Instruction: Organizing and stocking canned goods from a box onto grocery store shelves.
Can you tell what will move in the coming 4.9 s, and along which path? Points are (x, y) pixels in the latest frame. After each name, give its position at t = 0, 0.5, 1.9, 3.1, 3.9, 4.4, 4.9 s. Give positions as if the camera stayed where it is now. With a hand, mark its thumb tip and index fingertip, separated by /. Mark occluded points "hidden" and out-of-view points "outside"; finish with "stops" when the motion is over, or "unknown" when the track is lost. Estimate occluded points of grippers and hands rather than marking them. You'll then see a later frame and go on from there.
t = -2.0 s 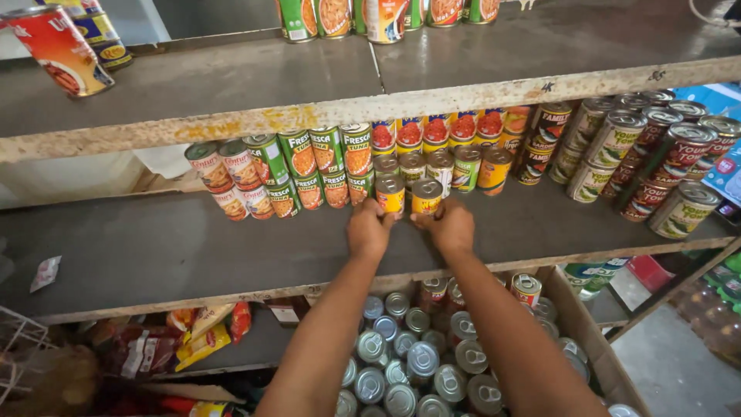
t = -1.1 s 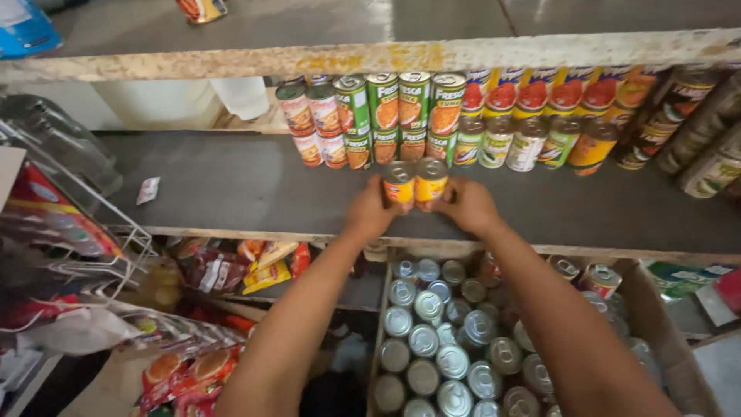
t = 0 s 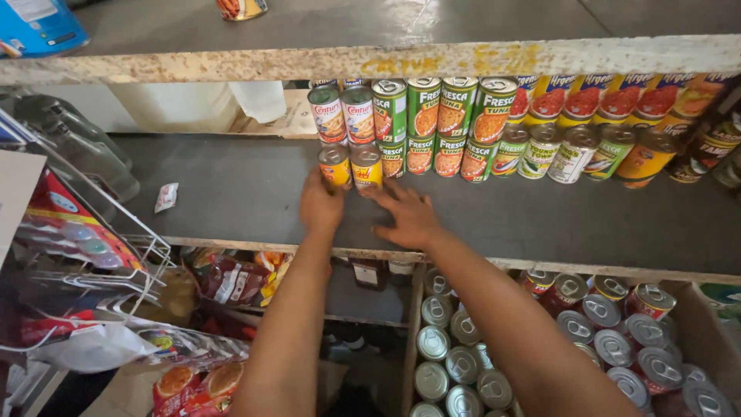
yellow label can: (366, 168) (363, 170) (323, 124) (317, 129) stops
left hand: (345, 185)/(323, 168) (371, 189)/(351, 151) (335, 144)/(295, 113) (336, 153)/(302, 135) (396, 221)/(396, 198) (477, 293)/(474, 274) (478, 340)/(478, 303)
right hand: (375, 236)/(365, 190) (378, 230)/(372, 212) (378, 222)/(372, 197) (377, 223)/(372, 197) (388, 237)/(376, 214) (498, 311)/(491, 293) (508, 380)/(509, 329)

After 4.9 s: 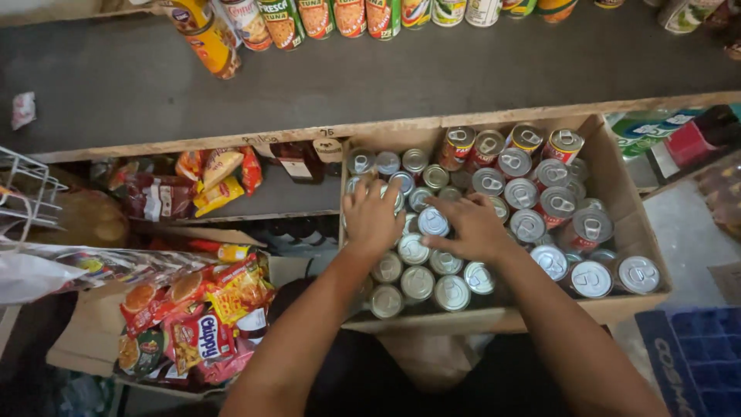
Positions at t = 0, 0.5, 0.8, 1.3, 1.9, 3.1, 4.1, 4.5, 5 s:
green Fresca tuna can: (391, 199) (400, 182) (328, 97) (293, 55) (317, 57) (294, 61) (241, 45) stops
green Fresca tuna can: (433, 222) (438, 202) (409, 127) (364, 64) outside outside outside stops
left hand: (402, 214)/(398, 179) (413, 195)/(403, 153) (347, 104)/(308, 59) (315, 55)/(260, 15) (330, 82)/(295, 47) (304, 75)/(272, 52) (249, 69)/(251, 56) (291, 66)/(288, 57) (372, 203)/(353, 180)
right hand: (426, 242)/(428, 198) (427, 221)/(435, 182) (412, 137)/(430, 88) (347, 66)/(377, 20) (341, 9)/outside (323, 102)/(320, 60) (324, 106)/(315, 78) (337, 107)/(330, 93) (403, 210)/(399, 191)

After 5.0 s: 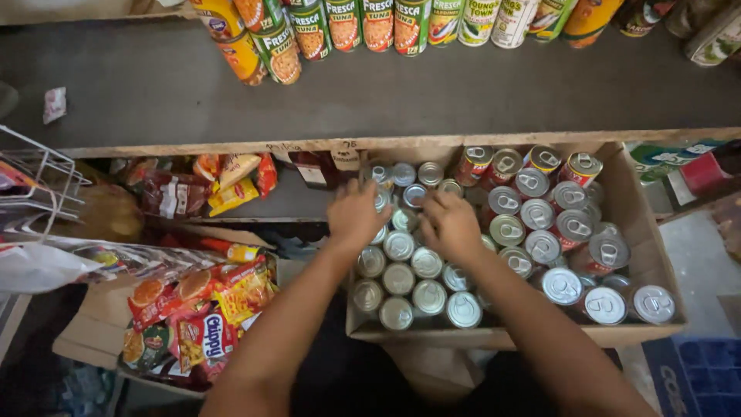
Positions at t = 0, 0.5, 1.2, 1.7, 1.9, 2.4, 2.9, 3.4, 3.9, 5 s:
yellow can with red lettering: hidden hidden (395, 194) (392, 76) (369, 81) (371, 80) (364, 88) (364, 89) (366, 89) (317, 52)
yellow can with red lettering: hidden (423, 217) (449, 215) (465, 66) (448, 65) (428, 35) outside outside outside outside
left hand: (389, 210)/(372, 187) (423, 203)/(412, 192) (406, 204)/(394, 172) (403, 88)/(382, 31) (385, 87)/(367, 34) (379, 104)/(356, 71) (373, 103)/(357, 70) (376, 103)/(352, 77) (373, 101)/(350, 65) (338, 80)/(327, 61)
right hand: (421, 220)/(417, 201) (406, 235)/(421, 198) (416, 219)/(443, 186) (425, 91)/(469, 45) (421, 88)/(456, 57) (407, 76)/(430, 39) (358, 48)/outside (353, 55)/outside (351, 55)/outside (347, 80)/(342, 56)

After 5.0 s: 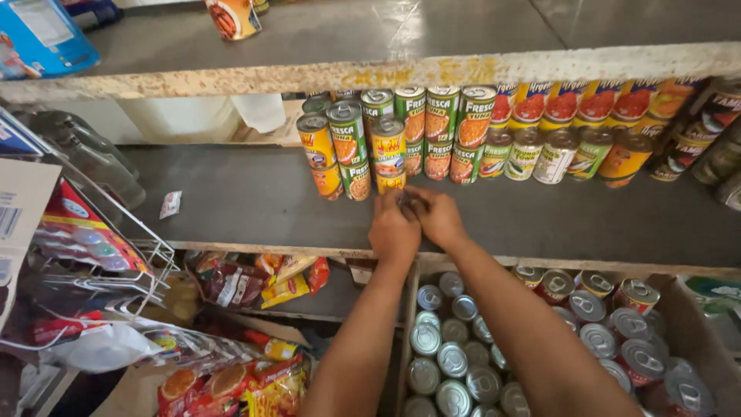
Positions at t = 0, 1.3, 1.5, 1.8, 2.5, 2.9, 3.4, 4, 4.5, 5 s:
light green Fresca can: hidden hidden (471, 330) (470, 333) (468, 340) (469, 335) (459, 225) (458, 213) stops
light green Fresca can: hidden hidden (494, 379) (495, 379) (489, 381) (487, 380) (486, 381) (506, 348) (513, 230) (499, 222)
left hand: (406, 204)/(398, 189) (485, 339)/(484, 323) (482, 368)/(475, 340) (468, 382)/(477, 340) (471, 362)/(469, 320) (478, 357)/(469, 309) (479, 238)/(448, 203) (472, 234)/(443, 190) (470, 234)/(436, 196) (467, 230)/(435, 196)
right hand: (411, 203)/(408, 184) (512, 326)/(504, 308) (491, 395)/(480, 343) (491, 408)/(480, 350) (485, 377)/(489, 362) (483, 406)/(477, 361) (478, 407)/(467, 374) (504, 348)/(500, 309) (498, 206)/(519, 194) (489, 249)/(498, 221)

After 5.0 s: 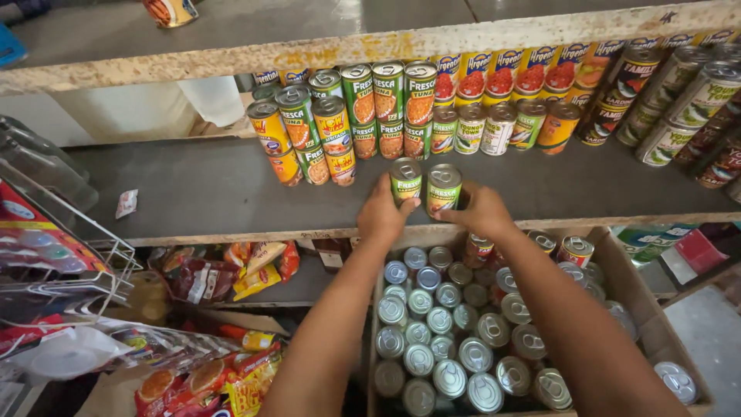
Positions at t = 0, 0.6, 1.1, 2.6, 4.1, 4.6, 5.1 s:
light green Fresca can: (405, 183) (418, 168) (416, 172) (430, 175) (563, 104) (542, 89) (544, 91)
light green Fresca can: (442, 191) (450, 170) (470, 103) (447, 98) stops
left hand: (417, 202)/(386, 172) (428, 192)/(404, 158) (426, 196)/(400, 162) (432, 202)/(412, 176) (484, 210)/(478, 188) stops
right hand: (436, 217)/(444, 191) (438, 196)/(464, 174) (463, 128)/(490, 114) (430, 191)/(439, 153) (542, 126)/(577, 102) (524, 115)/(571, 76) (523, 117)/(566, 82)

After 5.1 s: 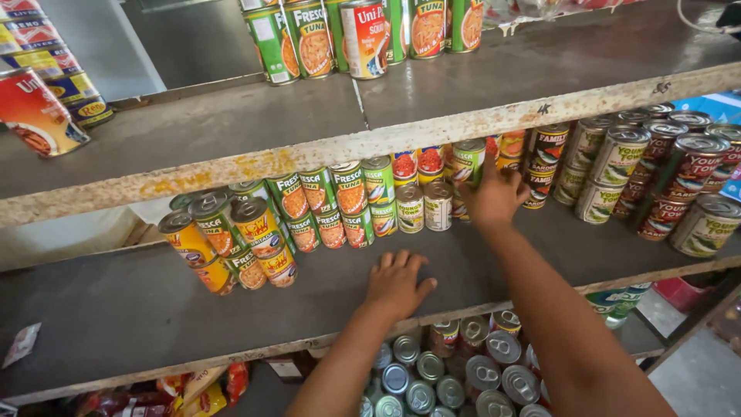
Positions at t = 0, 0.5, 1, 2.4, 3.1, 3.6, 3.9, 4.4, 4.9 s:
green Fresca tuna can: hidden hidden hidden (424, 371) (326, 274) (331, 273) (333, 281) (328, 284) (318, 262)
green Fresca tuna can: hidden hidden hidden (471, 357) (379, 276) (385, 240) (325, 233) (314, 237) (309, 220)
left hand: (434, 285)/(423, 261) (418, 280)/(421, 255) (455, 371)/(458, 351) (441, 396)/(411, 333) (340, 279)/(307, 248) (342, 292)/(325, 269) (345, 293)/(324, 276) (342, 294)/(318, 269) (326, 276)/(318, 279)
right hand: (454, 188)/(485, 154) (429, 295)/(426, 280) (495, 384)/(490, 363) (477, 370)/(487, 351) (383, 268)/(391, 245) (370, 269)/(382, 244) (321, 261)/(330, 219) (316, 266)/(322, 214) (326, 272)/(338, 254)

